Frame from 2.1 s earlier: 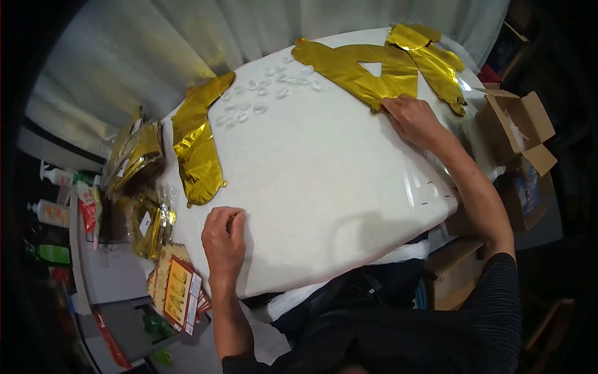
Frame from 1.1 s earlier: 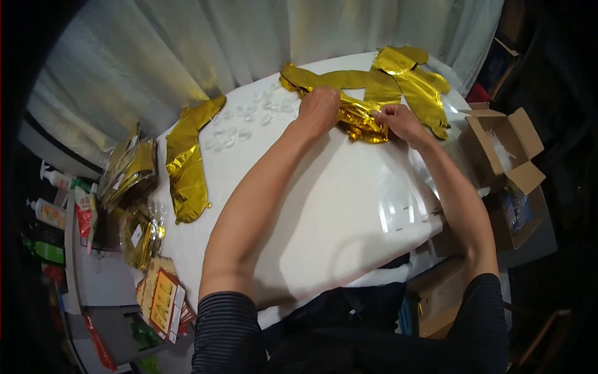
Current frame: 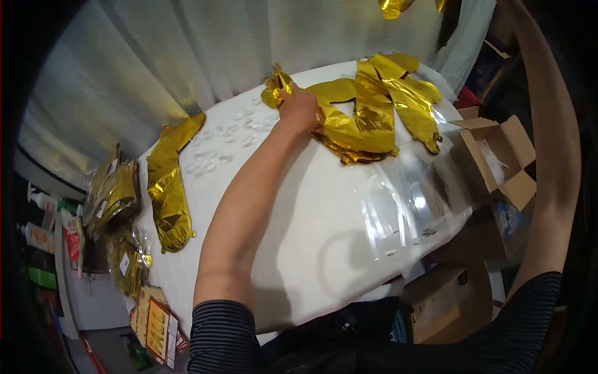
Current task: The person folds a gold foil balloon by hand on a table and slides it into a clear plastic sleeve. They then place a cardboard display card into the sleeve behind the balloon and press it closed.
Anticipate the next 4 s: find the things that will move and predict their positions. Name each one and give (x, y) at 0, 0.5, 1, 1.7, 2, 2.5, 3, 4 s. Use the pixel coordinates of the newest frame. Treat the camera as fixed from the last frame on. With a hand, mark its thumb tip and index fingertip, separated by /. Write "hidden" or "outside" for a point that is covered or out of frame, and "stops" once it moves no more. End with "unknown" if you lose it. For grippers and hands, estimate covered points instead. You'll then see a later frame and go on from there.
gold foil letter A balloon: hidden (329, 172) (299, 245) (291, 251) (286, 243) (283, 235) stops

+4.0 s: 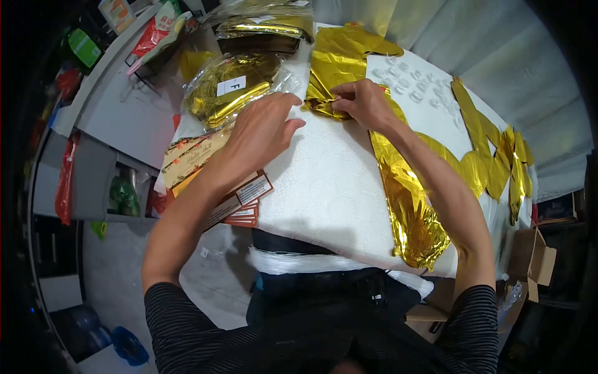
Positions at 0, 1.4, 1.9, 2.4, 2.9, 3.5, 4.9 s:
gold foil letter L balloon: (338, 64) (338, 64) (339, 64) (340, 64) (340, 65) (340, 65) (365, 6)
left hand: (298, 121)/(295, 102) (326, 90)/(321, 85) (322, 86)/(319, 85) (321, 85)/(317, 85) (324, 89)/(323, 86) (326, 94)/(320, 91) (342, 84)/(336, 69)
right hand: (336, 104)/(335, 91) (338, 91)/(338, 92) (337, 112)/(336, 101) (339, 111)/(337, 106) (336, 103)/(345, 102) (337, 98)/(348, 104) outside

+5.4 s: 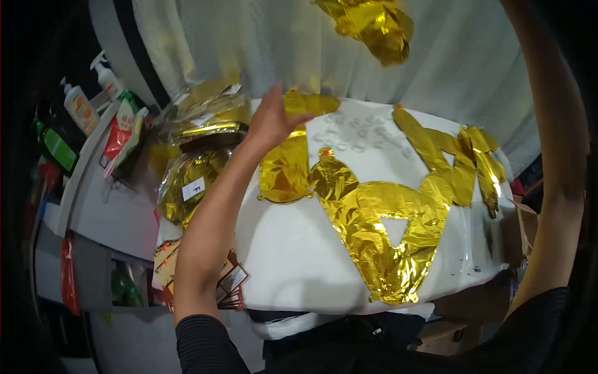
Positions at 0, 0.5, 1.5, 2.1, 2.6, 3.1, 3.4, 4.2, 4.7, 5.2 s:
gold foil letter L balloon: hidden hidden (440, 228) (400, 239) (402, 231) (391, 234) (385, 227) (377, 219) stops

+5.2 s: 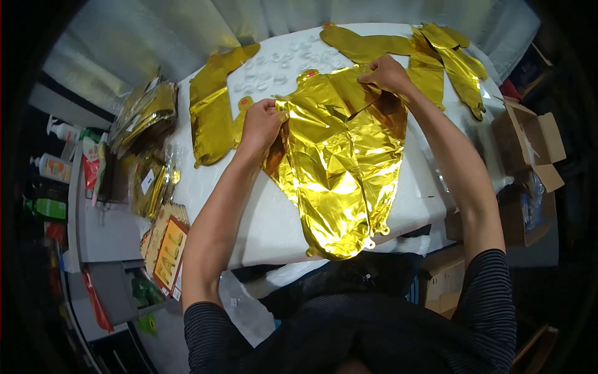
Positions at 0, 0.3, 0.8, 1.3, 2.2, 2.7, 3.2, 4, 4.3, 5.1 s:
gold foil letter L balloon: (327, 150) (326, 150) (326, 151) (325, 150) (338, 145) (347, 142) (352, 149) (344, 149) (344, 145) (354, 143)
left hand: (289, 111)/(286, 106) (283, 108)/(278, 110) (282, 113)/(276, 113) (283, 115)/(274, 110) (291, 110)/(285, 112) (297, 106)/(290, 111) (302, 106)/(295, 108) (301, 106)/(296, 105) (300, 106)/(294, 105) (291, 111)/(284, 103)
right hand: (358, 78)/(374, 81) (357, 80)/(373, 77) (355, 80)/(366, 74) (354, 77)/(362, 72) (369, 65)/(376, 70) (371, 63)/(377, 67) (386, 102)/(396, 108) (385, 202)/(394, 207) (384, 193)/(392, 191) (392, 187)/(403, 193)

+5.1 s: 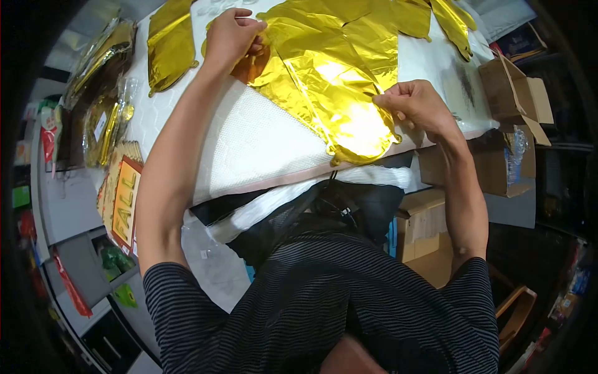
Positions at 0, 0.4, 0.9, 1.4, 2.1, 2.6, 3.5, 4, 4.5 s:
gold foil letter L balloon: (329, 64) (327, 61) (325, 61) (326, 70) (318, 65) stops
gold foil letter F balloon: (454, 21) (454, 21) (454, 21) (454, 21) (454, 21) (454, 21) (454, 21) (453, 8) (450, 8)
left hand: (261, 24)/(253, 18) (289, 99)/(285, 72) (287, 128)/(282, 98) (290, 119)/(285, 85) (294, 119)/(296, 88) (296, 120)/(296, 89) (293, 120)/(296, 80) (284, 111)/(289, 75) (309, 78)/(321, 37)
right hand: (377, 101)/(388, 110) (379, 94)/(393, 107) (379, 98)/(391, 112) (369, 105)/(379, 118) (366, 109)/(379, 123) (363, 94)/(364, 82) (442, 35)/(441, 33) (456, 31)/(454, 33) (461, 30)/(460, 27)

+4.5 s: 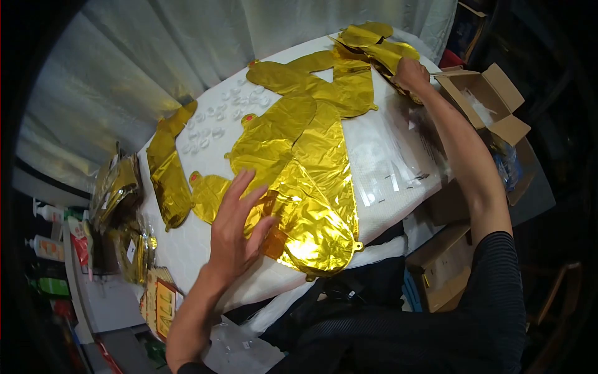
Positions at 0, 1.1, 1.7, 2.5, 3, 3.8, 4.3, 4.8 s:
gold foil letter F balloon: (385, 52) (385, 43) (463, 7) outside (273, 6) (289, 187) (291, 190) (291, 195)
left hand: (269, 218)/(263, 186) (389, 80)/(383, 75) (395, 69)/(381, 50) outside (194, 61)/(190, 58) (233, 130)/(224, 117) (235, 129)/(230, 122) (237, 136)/(234, 131)
right hand: (401, 72)/(401, 69) (415, 35)/(419, 39) unknown

